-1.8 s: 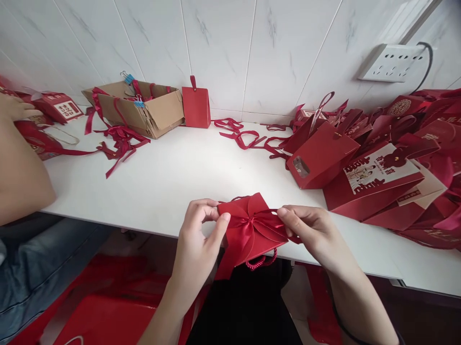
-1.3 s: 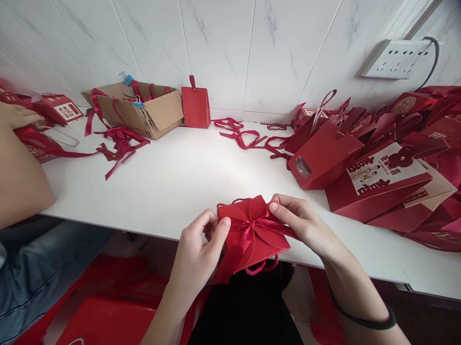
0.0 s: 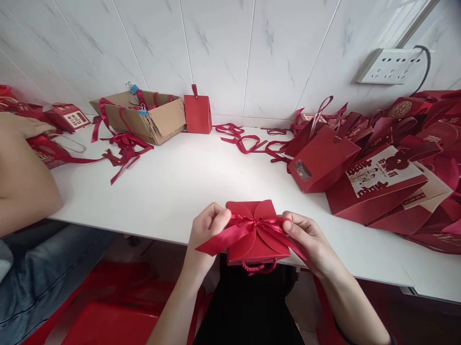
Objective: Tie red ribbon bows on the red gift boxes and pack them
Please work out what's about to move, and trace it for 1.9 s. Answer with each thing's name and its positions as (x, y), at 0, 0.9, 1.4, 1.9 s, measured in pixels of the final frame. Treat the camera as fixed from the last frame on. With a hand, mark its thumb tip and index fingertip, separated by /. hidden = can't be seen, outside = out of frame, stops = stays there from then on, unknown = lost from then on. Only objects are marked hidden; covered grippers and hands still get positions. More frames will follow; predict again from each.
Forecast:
red petal-top gift box with ribbon bow: (254, 233) (256, 234) (265, 243) (269, 245)
left hand: (225, 210)/(217, 228) (224, 225)/(211, 206) (251, 263)/(263, 266) (259, 273)/(275, 277)
right hand: (282, 222)/(290, 237) (271, 265)/(280, 197) (278, 269)/(298, 209) (284, 271)/(308, 217)

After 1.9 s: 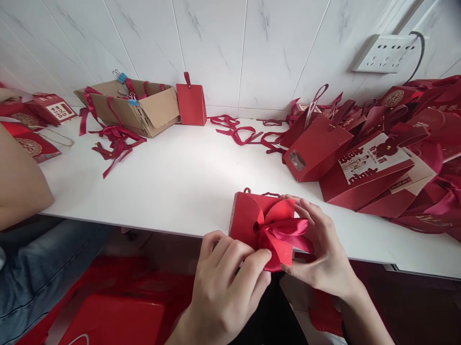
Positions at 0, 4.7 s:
red gift box with window and loop handle: (191, 104) (168, 105)
left hand: (254, 256)/(269, 258) outside
right hand: (278, 254)/(301, 201) (188, 103)/(188, 93)

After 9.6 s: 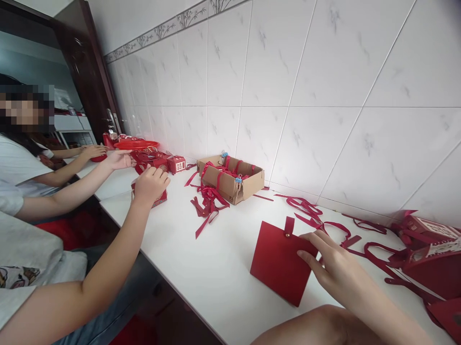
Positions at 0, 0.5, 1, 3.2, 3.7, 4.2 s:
red gift box with window and loop handle: (282, 263) (277, 268) (373, 258) outside outside outside
right hand: (303, 247)/(301, 249) (294, 246)/(289, 250) (434, 252)/(416, 244) unknown

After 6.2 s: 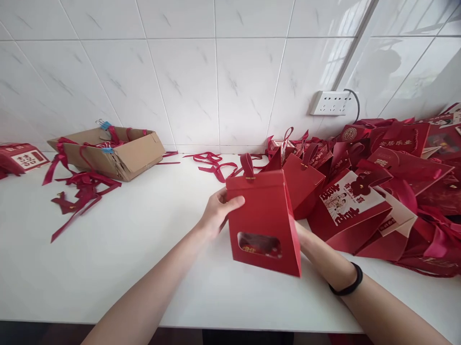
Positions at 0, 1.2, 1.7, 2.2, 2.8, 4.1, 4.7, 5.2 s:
red gift box with window and loop handle: (263, 223) hidden (243, 198) (241, 220) (248, 243) (244, 226) (255, 231) (254, 233)
left hand: (244, 198)/(243, 191) (238, 218)/(261, 193) (229, 183)/(240, 192) unknown

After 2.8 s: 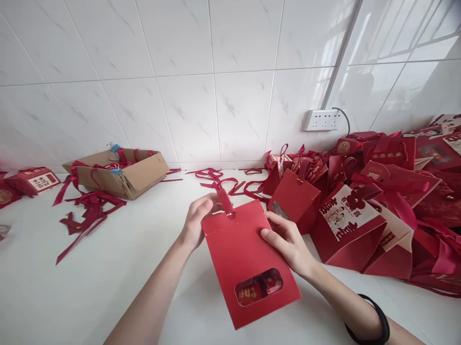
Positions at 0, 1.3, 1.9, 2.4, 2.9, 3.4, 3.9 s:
red gift box with window and loop handle: (249, 262) (245, 244) (255, 249) (255, 251) (256, 250) (256, 251) (244, 224)
left hand: (215, 198)/(228, 202) (238, 209)/(237, 209) (254, 221)/(251, 228) (252, 220)/(252, 227) (252, 219)/(251, 227) (252, 221)/(251, 227) (258, 247)/(263, 256)
right hand: (261, 227)/(249, 222) (257, 239)/(258, 226) (265, 228)/(264, 223) (264, 220)/(264, 226) (261, 217)/(264, 227) (264, 219)/(266, 226) (320, 191)/(315, 208)

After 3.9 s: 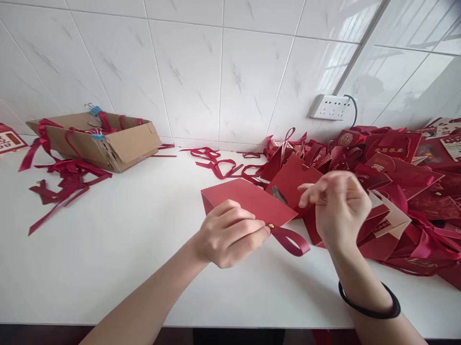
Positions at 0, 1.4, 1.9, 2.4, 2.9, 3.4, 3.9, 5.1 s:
red gift box with window and loop handle: (249, 204) (264, 248) (267, 251) (266, 251) (265, 248) (263, 244) (264, 245) (328, 214)
left hand: (262, 227)/(267, 236) (259, 200)/(256, 210) (258, 205)/(257, 215) (259, 203)/(258, 213) (256, 200)/(258, 206) (249, 195)/(245, 207) (260, 200)/(250, 213) (239, 186)/(241, 195)
right hand: (340, 174)/(326, 192) (271, 200)/(269, 214) (269, 205)/(273, 220) (270, 203)/(270, 216) (275, 198)/(275, 205) (275, 198)/(271, 204) (270, 198)/(276, 215) (276, 195)/(272, 204)

